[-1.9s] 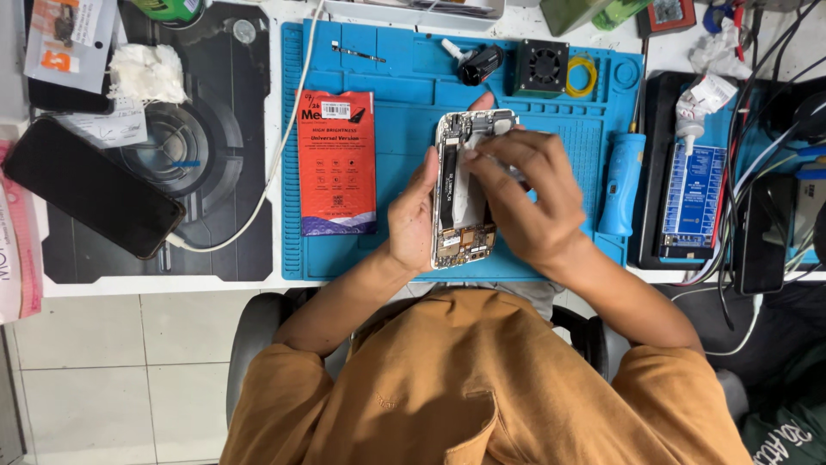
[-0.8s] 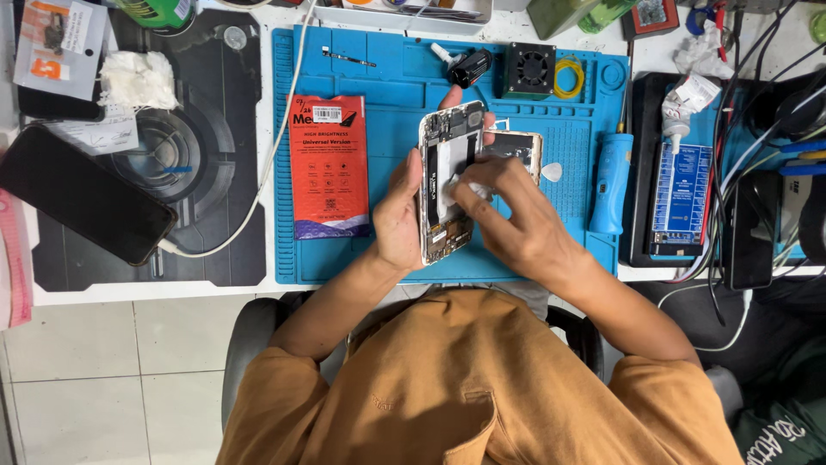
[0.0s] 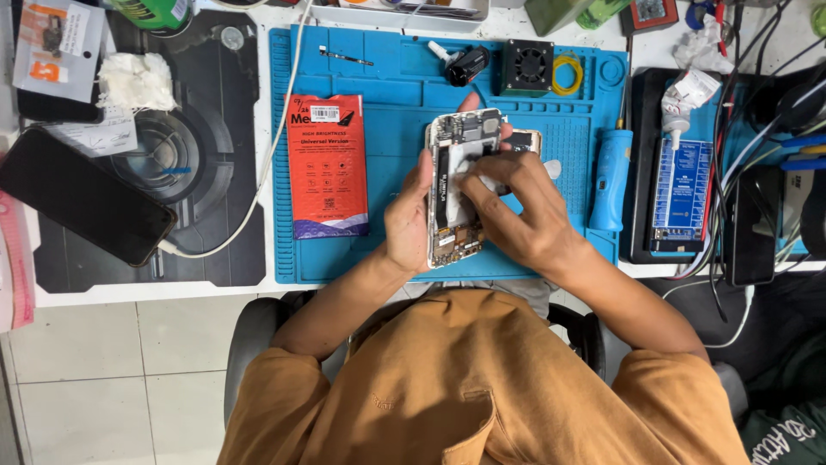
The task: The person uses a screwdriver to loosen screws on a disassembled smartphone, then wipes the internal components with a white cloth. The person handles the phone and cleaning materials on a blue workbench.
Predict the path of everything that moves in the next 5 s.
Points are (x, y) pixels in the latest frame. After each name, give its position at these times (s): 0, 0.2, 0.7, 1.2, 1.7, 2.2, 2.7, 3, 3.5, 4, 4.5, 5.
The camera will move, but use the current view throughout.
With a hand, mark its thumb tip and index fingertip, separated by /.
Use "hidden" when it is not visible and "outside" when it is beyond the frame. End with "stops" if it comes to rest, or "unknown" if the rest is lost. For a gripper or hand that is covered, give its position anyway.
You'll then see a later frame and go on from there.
small crumpled tissue wad: (461, 177) (460, 156) (467, 174) (468, 158) (468, 177) (471, 180) (470, 197) (464, 190) (468, 188) (469, 189) (463, 203) (465, 192)
left hand: (421, 151)/(473, 107) (422, 150)/(475, 106) (428, 150)/(483, 112) (430, 151)/(486, 114) (427, 150)/(485, 111) (438, 152)/(494, 118) (432, 149)/(490, 117) stops
right hand: (477, 190)/(464, 173) (471, 167)/(464, 153) (489, 204)/(467, 181) (482, 178)/(473, 160) (478, 187)/(472, 170) (481, 195)/(474, 176) (477, 210)/(466, 192) (481, 210)/(466, 190) (473, 209)/(465, 192) (472, 211)/(461, 192) (478, 220)/(462, 201) (468, 218)/(460, 199)

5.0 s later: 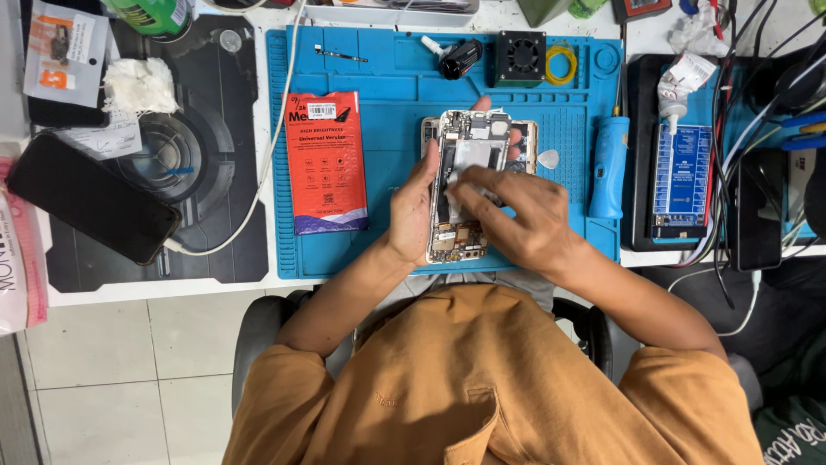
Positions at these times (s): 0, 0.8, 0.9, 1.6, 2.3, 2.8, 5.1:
opened smartphone chassis: (467, 186) (462, 187) (462, 185) (463, 184) (461, 185) (463, 190) (520, 225)
small crumpled tissue wad: (457, 181) (453, 207) (462, 199) (452, 198) (492, 154) (527, 135) hidden
left hand: (422, 135)/(481, 102) (421, 135)/(478, 103) (421, 135)/(479, 101) (420, 133)/(477, 98) (419, 135)/(473, 100) (424, 139)/(479, 106) (504, 179)/(510, 164)
right hand: (461, 207)/(452, 188) (482, 227)/(457, 205) (481, 212)/(463, 193) (455, 213)/(458, 196) (436, 214)/(481, 141) (479, 141)/(516, 118) outside/(667, 14)

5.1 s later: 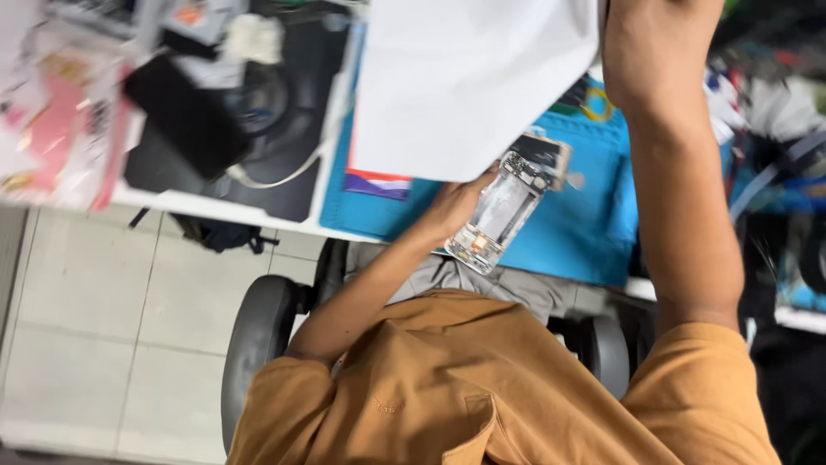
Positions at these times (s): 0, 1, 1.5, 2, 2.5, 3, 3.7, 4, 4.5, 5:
opened smartphone chassis: (501, 213) (491, 191) (499, 198) (499, 205) stops
white cleaning cloth sheet: (465, 80) (547, 167) (594, 154) (599, 169) (592, 187) (556, 103) (474, 114) (434, 75) (482, 127) (516, 144)
left hand: (486, 172)/(494, 159) (472, 158)/(486, 130) (494, 174)/(497, 146) (476, 168)/(482, 134) (582, 161)/(586, 121) (524, 104)/(502, 110) (462, 97)/(438, 105) (451, 100)/(423, 110) (471, 115)/(449, 74) (497, 136)/(487, 119)
right hand: outside (598, 187)/(591, 165) (625, 148)/(638, 148) (623, 167)/(661, 151) (632, 146)/(655, 135) (552, 127)/(555, 85) (538, 126)/(566, 84) (531, 123)/(553, 85) (514, 138)/(566, 72) (542, 147)/(552, 133)

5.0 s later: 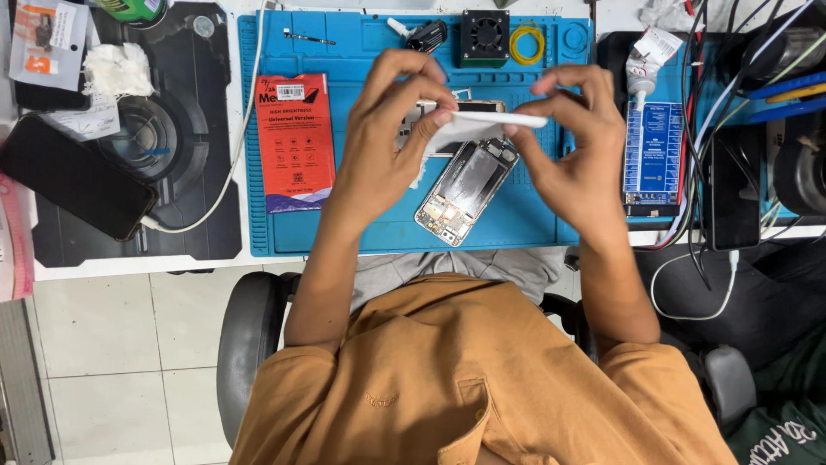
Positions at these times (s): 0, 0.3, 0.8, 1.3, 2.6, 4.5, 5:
opened smartphone chassis: (467, 191) (467, 191) (467, 191) (467, 191) (478, 158) (393, 71) (395, 74)
white cleaning cloth sheet: (480, 124) (500, 134) (505, 144) (515, 147) (512, 148) hidden (453, 17)
left hand: (457, 115)/(447, 98) (471, 126)/(458, 113) (451, 119)/(462, 105) (492, 134)/(488, 114) (457, 149)/(461, 134) (334, 70)/(398, 27) (355, 81)/(402, 40)
right hand: (510, 127)/(519, 113) (525, 127)/(532, 107) (547, 139)/(536, 130) (510, 169)/(519, 90) (513, 158)/(506, 129) unknown

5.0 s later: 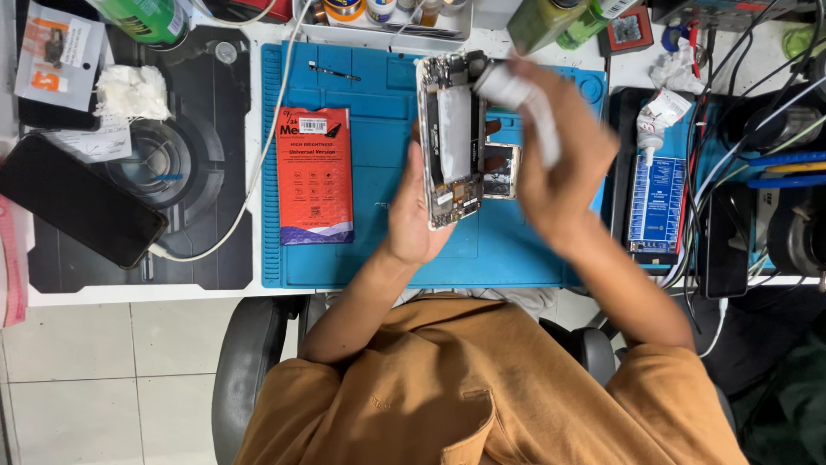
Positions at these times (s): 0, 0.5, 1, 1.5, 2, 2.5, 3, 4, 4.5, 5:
opened smartphone chassis: (452, 139) (493, 170) (502, 191) (503, 203) (497, 190) stops
white cleaning cloth sheet: (523, 101) (518, 204) (522, 211) (527, 217) (518, 222) (507, 220) (508, 219) (516, 214) (526, 198) (524, 197)
left hand: (411, 142)/(459, 104) (443, 189)/(495, 146) (454, 202)/(501, 159) (455, 219)/(490, 179) (447, 212)/(496, 168) (451, 210)/(498, 173) (449, 207)/(495, 164) (451, 209)/(497, 176) stops
right hand: (529, 97)/(520, 66) (499, 200)/(486, 173) (500, 214)/(498, 177) (507, 196)/(516, 175) (496, 219)/(497, 186) (494, 202)/(503, 176) (495, 208)/(500, 178) (504, 213)/(498, 181) (515, 201)/(513, 163) (506, 194)/(505, 165)

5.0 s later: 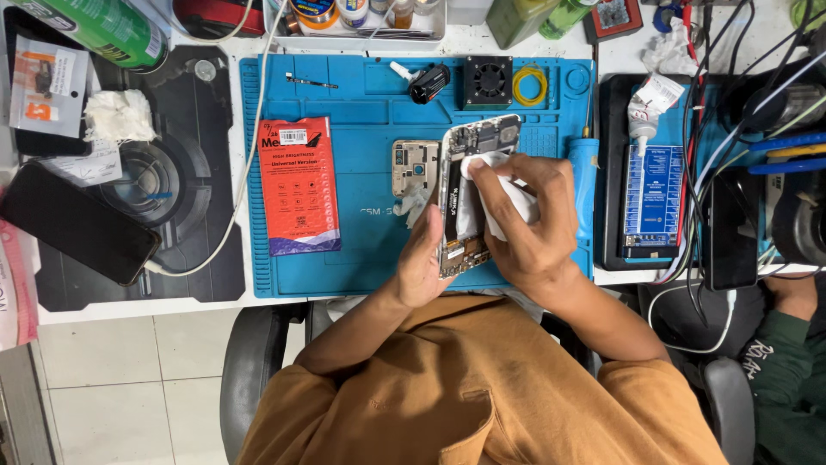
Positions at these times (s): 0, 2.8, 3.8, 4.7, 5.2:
opened smartphone chassis: (476, 194) (433, 169) (447, 176) (457, 181) (462, 186)
white cleaning cloth sheet: (501, 196) hidden (471, 204) (482, 203) (492, 200)
left hand: (429, 209)/(473, 173) (388, 174)/(434, 137) (403, 202)/(431, 143) (405, 204)/(445, 146) (405, 200)/(454, 147)

